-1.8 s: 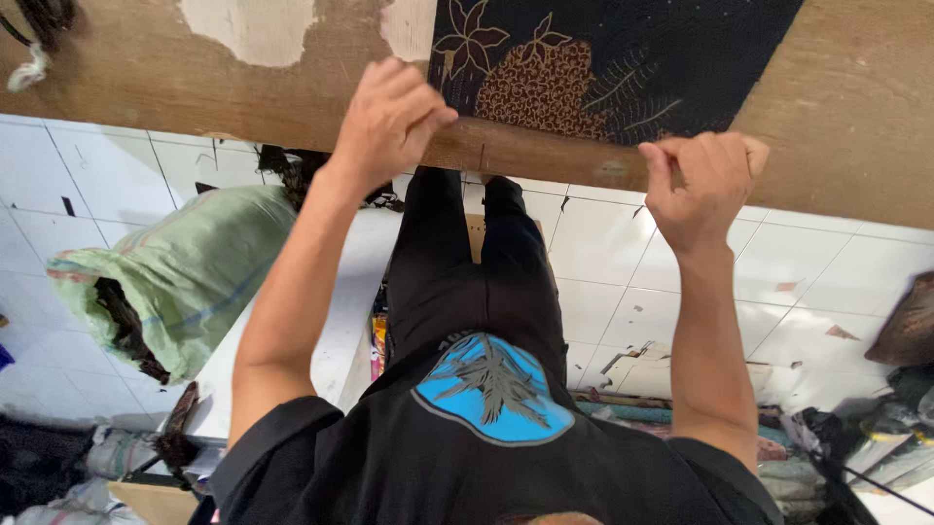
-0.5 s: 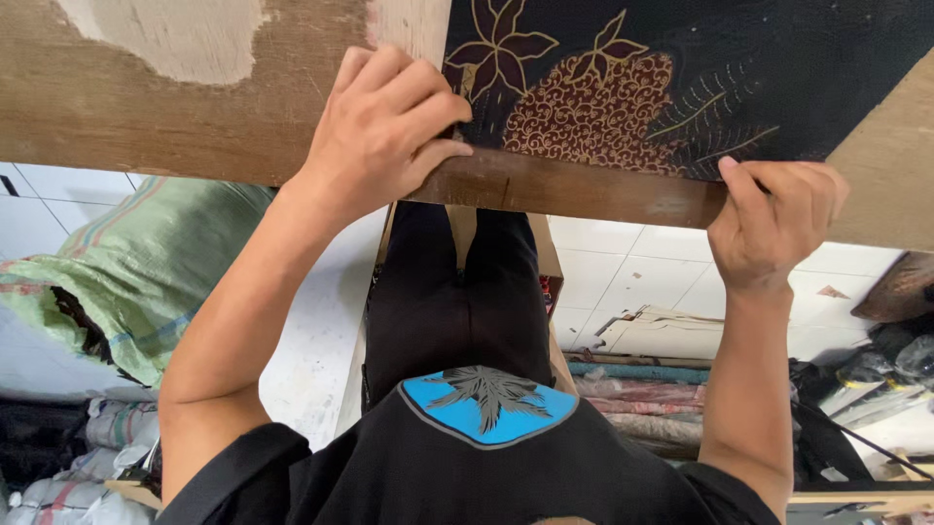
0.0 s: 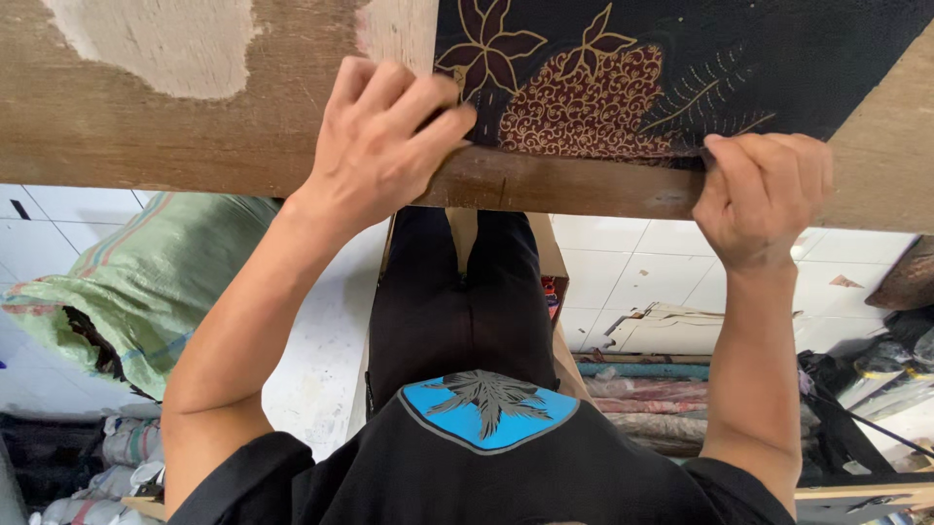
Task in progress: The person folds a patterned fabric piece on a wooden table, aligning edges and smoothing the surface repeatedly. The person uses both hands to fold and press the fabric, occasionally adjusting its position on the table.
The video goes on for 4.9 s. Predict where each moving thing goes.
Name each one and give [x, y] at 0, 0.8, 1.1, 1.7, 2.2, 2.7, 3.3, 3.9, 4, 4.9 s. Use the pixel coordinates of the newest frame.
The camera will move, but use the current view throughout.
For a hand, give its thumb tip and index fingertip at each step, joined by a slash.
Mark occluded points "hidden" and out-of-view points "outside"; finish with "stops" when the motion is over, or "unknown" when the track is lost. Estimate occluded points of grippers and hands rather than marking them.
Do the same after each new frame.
left hand: [458, 139]/[454, 122] [464, 128]/[439, 120] [462, 143]/[454, 134] [450, 124]/[457, 117] [468, 137]/[444, 138] [454, 118]/[461, 115] [466, 130]/[443, 132] [447, 117]/[456, 114] [443, 121]/[458, 117] [465, 109]/[451, 97]
right hand: [719, 144]/[709, 142] [683, 151]/[703, 146] [705, 162]/[694, 160] [707, 147]/[695, 151] [704, 151]/[694, 153] [689, 139]/[700, 142] [693, 145]/[690, 149] [680, 145]/[699, 156] [687, 147]/[694, 154] [691, 126]/[710, 130]

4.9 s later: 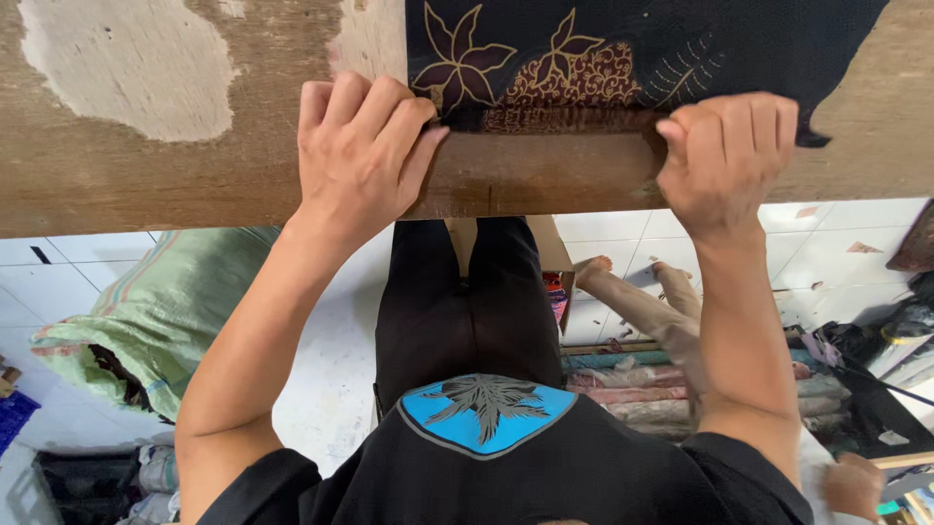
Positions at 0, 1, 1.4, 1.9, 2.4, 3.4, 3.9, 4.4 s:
black and gold batik fabric: [620, 61] outside outside stops
left hand: [438, 124]/[423, 113] [516, 66]/outside [534, 89]/outside [532, 116]/[550, 33] unknown
right hand: [663, 120]/[684, 123] [633, 65]/outside [688, 51]/outside [693, 75]/outside unknown

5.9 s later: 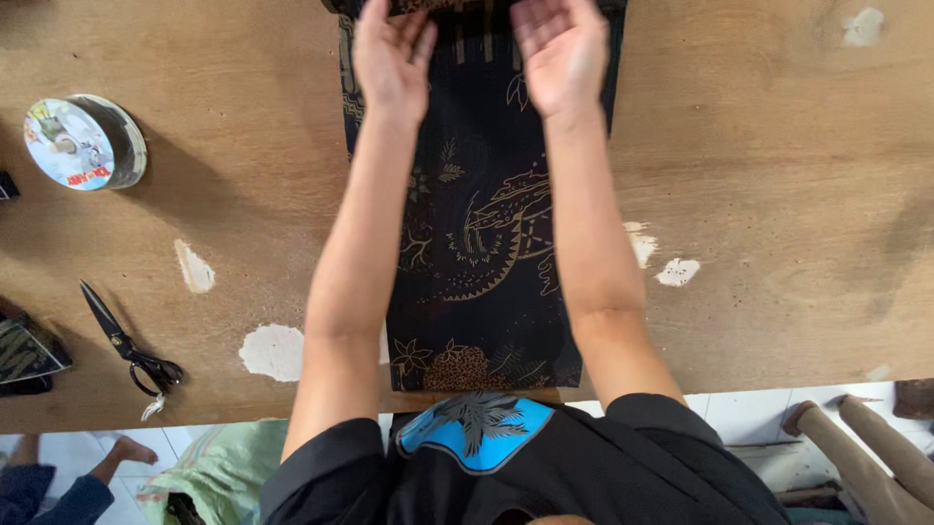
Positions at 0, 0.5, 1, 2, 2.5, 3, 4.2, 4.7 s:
black and gold batik fabric: [479, 190] [476, 186] [472, 181] [474, 209] [475, 189] [494, 205] stops

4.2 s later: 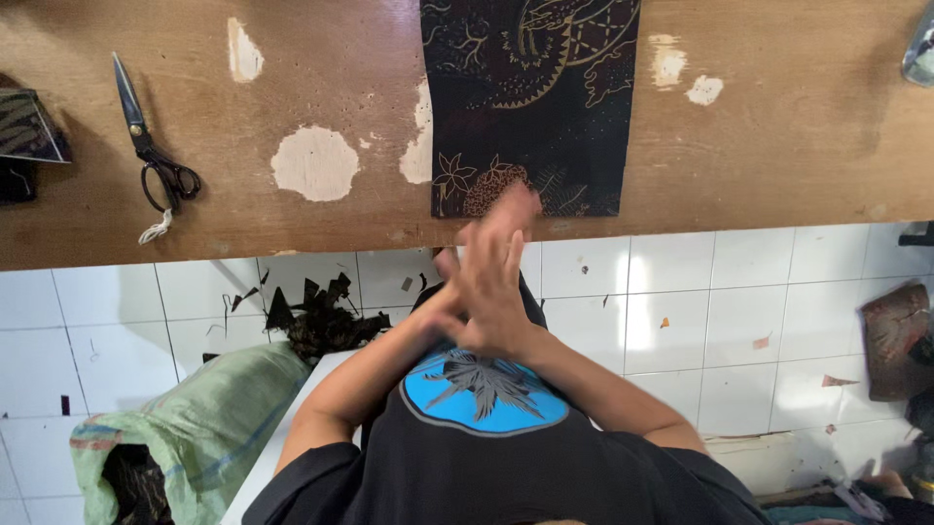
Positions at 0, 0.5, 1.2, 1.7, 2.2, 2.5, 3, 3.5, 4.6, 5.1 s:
black and gold batik fabric: [530, 73] [530, 73] [530, 73] [542, 188] [560, 194] [568, 195] [560, 190] [564, 188] stops
left hand: [533, 278]/[547, 258] [507, 280]/[507, 277] [405, 220]/[399, 226] [424, 201]/[411, 198] [414, 191]/[419, 187] [422, 198]/[418, 191] [425, 189]/[413, 188] [423, 198]/[415, 188] [430, 189]/[414, 192] [424, 200]/[418, 191]
right hand: [420, 339]/[439, 256] [506, 304]/[507, 280] [544, 227]/[555, 237] [531, 200]/[535, 184] [553, 183]/[541, 182] [551, 188]/[539, 187] [535, 191]/[538, 185] [547, 185]/[539, 186] [534, 192]/[541, 189] [548, 186]/[540, 187]

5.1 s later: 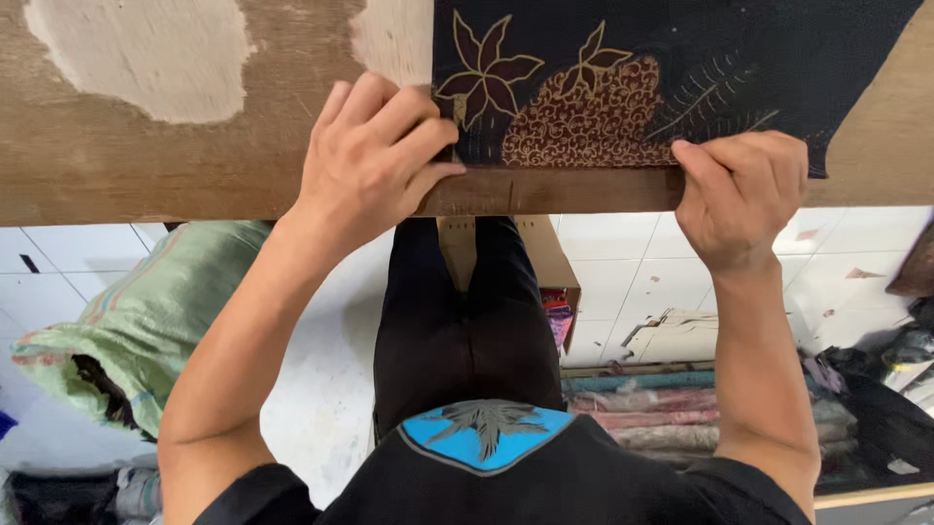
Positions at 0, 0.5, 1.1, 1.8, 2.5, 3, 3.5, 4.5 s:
left hand: [447, 156]/[435, 139] [460, 134]/[433, 127] [455, 149]/[432, 147] [443, 143]/[442, 141] [456, 132]/[428, 137] [427, 150]/[441, 141] [432, 147]/[439, 140] [448, 126]/[438, 108]
right hand: [694, 139]/[681, 142] [664, 143]/[682, 141] [682, 146]/[667, 149] [678, 142]/[674, 144] [650, 154]/[674, 146] [689, 142]/[677, 146] [671, 149]/[673, 145] [667, 134]/[685, 129]

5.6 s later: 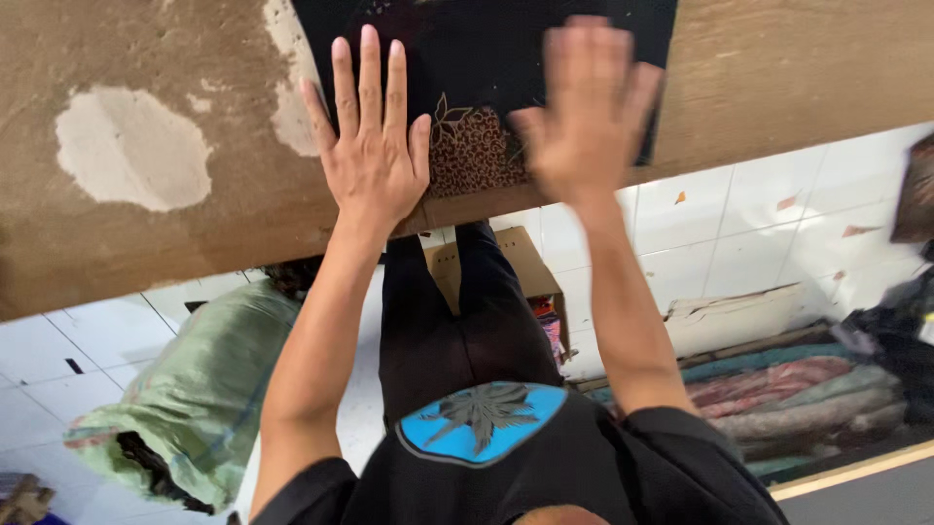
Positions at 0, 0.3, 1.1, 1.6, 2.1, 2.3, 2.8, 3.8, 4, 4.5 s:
black and gold batik fabric: [489, 76] outside outside outside outside outside outside outside outside outside
left hand: [425, 122]/[398, 60] [422, 133]/[410, 72] outside outside outside outside [414, 224]/[364, 206] [445, 192]/[428, 170] [444, 184]/[417, 184] [353, 25]/[326, 49]
right hand: [507, 110]/[557, 35] [569, 101]/[649, 30] outside outside outside outside [656, 177]/[697, 139] [726, 162]/[705, 125] [692, 159]/[674, 133] outside

